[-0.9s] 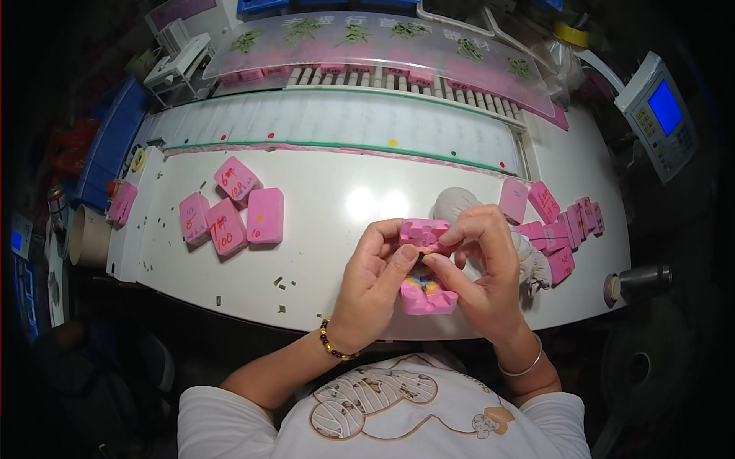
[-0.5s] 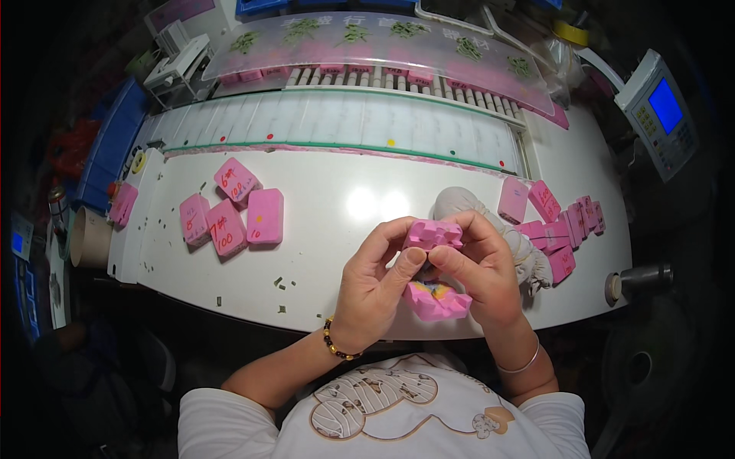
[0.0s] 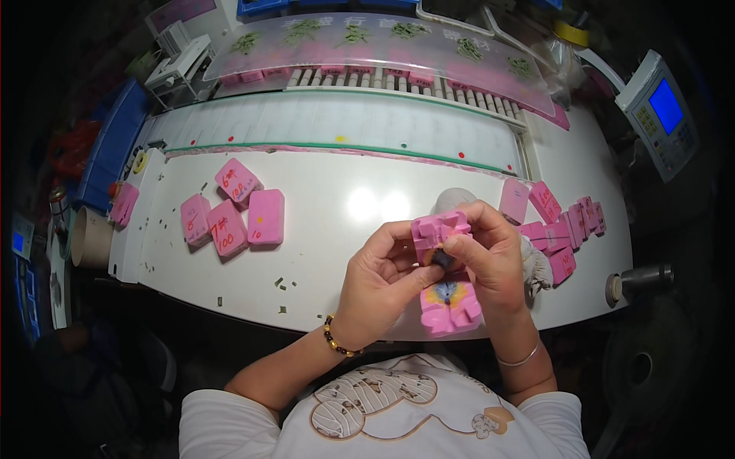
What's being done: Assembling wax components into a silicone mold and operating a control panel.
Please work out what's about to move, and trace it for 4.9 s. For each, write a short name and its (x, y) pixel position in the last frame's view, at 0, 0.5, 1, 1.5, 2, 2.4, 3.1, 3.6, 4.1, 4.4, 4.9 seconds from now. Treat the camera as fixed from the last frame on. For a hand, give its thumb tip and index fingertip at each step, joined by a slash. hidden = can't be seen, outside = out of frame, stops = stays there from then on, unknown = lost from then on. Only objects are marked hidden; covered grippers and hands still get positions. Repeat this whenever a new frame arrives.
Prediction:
pink silicone mold with dark core: (446, 272) (425, 267) (429, 271) (440, 261) (435, 256) (428, 256) (419, 270) (424, 268) (419, 258) (422, 251) (443, 301)
left hand: (437, 272)/(434, 225) (411, 246)/(424, 231) (413, 253)/(422, 229) (426, 257)/(423, 208) (410, 243)/(412, 208) (403, 242)/(403, 212) (409, 263)/(395, 221) (405, 265)/(401, 228) (393, 246)/(403, 227) (405, 252)/(410, 221) (409, 328)/(431, 278)
right hand: (446, 241)/(452, 224) (420, 274)/(437, 222) (429, 267)/(442, 241) (450, 230)/(456, 209) (433, 252)/(438, 227) (433, 256)/(434, 227) (426, 262)/(428, 231) (426, 265)/(430, 226) (442, 244)/(426, 224) (432, 258)/(431, 220) (457, 310)/(448, 262)

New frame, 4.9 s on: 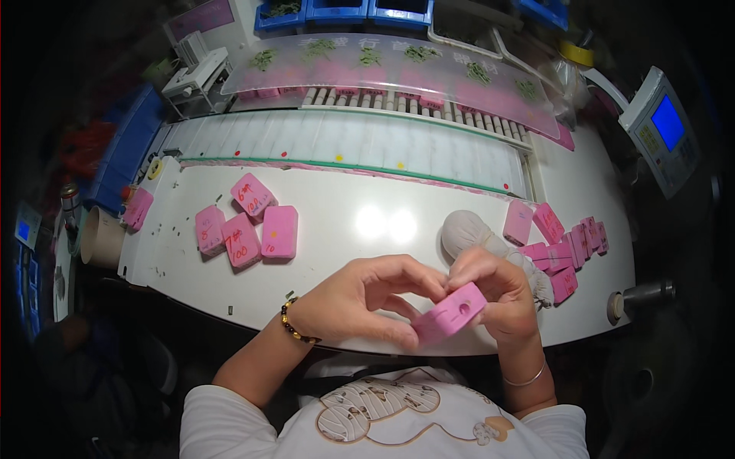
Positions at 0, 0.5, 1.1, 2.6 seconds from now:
pink silicone mold with dark core: (448, 316) (303, 124) (288, 123) (288, 123)
pink silicone mold with yellow dot: (279, 232) (279, 232) (279, 233) (464, 257)
left hand: (415, 341)/(437, 295) (315, 135)/(295, 121) (275, 263)/(284, 207) (329, 228)/(314, 231)
right hand: (461, 325)/(453, 280) (435, 298)/(438, 247) (434, 292)/(428, 262) (490, 245)/(457, 219)

